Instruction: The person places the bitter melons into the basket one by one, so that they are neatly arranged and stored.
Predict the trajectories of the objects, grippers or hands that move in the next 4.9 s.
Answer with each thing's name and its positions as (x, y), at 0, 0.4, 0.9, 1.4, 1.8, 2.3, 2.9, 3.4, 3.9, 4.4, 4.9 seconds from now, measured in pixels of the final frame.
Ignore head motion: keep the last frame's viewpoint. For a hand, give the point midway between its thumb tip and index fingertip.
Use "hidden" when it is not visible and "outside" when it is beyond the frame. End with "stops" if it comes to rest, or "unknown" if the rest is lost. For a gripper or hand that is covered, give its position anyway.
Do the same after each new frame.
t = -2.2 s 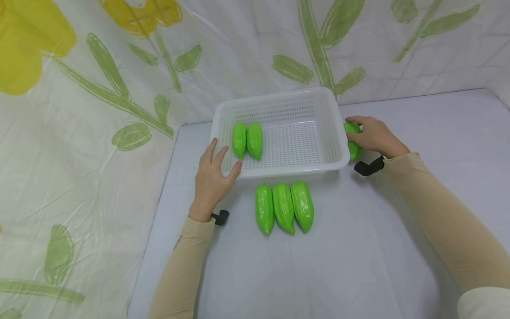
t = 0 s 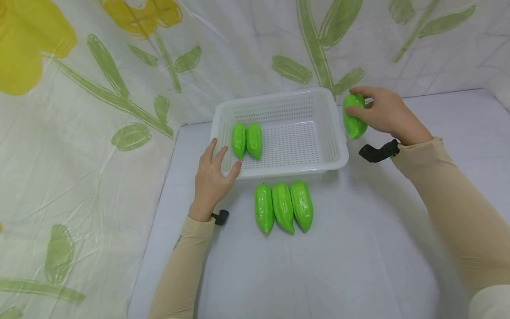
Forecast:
green bitter melon: (355, 116) (342, 114) (326, 114) (311, 118) (301, 118) (289, 120) (277, 123) (276, 128) (270, 136) stops
right hand: (345, 97) (333, 96) (315, 97) (300, 102) (290, 104) (278, 107) (267, 110) (266, 116) (260, 126) stops

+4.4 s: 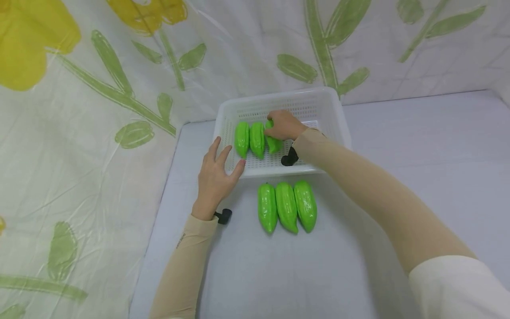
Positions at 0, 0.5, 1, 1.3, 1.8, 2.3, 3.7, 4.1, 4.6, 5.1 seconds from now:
right hand: (264, 125) (263, 127) (263, 127) (265, 124) (267, 119) (271, 117) (297, 145) (299, 166) (299, 181) (297, 193)

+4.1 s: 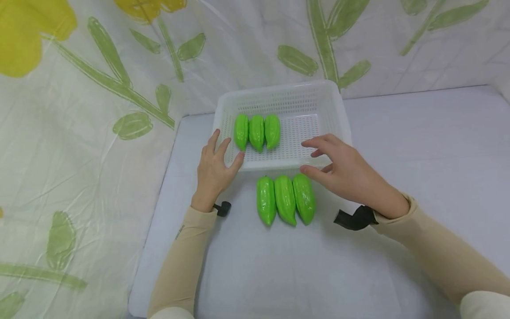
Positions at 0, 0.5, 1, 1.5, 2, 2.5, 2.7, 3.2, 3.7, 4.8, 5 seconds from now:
green bitter melon: (304, 198) (304, 198) (304, 198) (304, 198) (304, 198) (304, 199) (304, 199) (304, 200) (305, 200) (300, 195) (300, 185)
right hand: (299, 158) (299, 173) (297, 186) (295, 190) (292, 186) (291, 187) (291, 187) (291, 186) (291, 188) (287, 181) (287, 170)

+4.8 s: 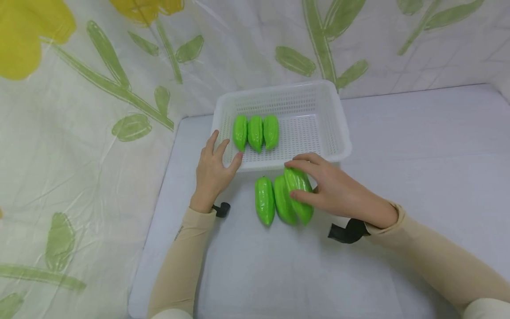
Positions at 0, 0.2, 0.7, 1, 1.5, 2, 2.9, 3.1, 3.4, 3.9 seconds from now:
green bitter melon: (299, 195) (298, 184) (295, 164) (292, 151) (287, 131) (285, 124) (285, 126) (285, 126) (287, 129) (287, 132)
right hand: (285, 180) (286, 170) (283, 149) (280, 136) (276, 117) (273, 110) (273, 115) (274, 116) (276, 117) (276, 120)

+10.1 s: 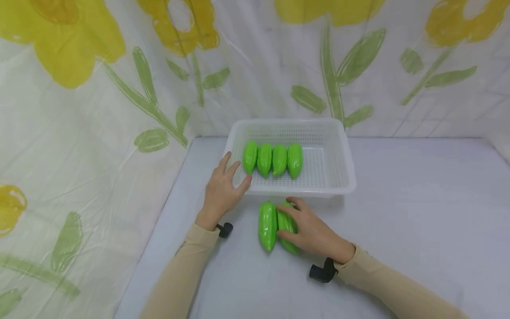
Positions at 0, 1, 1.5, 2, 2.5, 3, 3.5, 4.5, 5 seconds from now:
green bitter melon: (288, 228) (291, 225) (292, 226) (294, 222) (300, 208) (307, 186) (312, 167) (312, 154) (310, 152)
right hand: (274, 221) (277, 218) (277, 219) (279, 215) (286, 202) (295, 179) (299, 158) (301, 144) (299, 144)

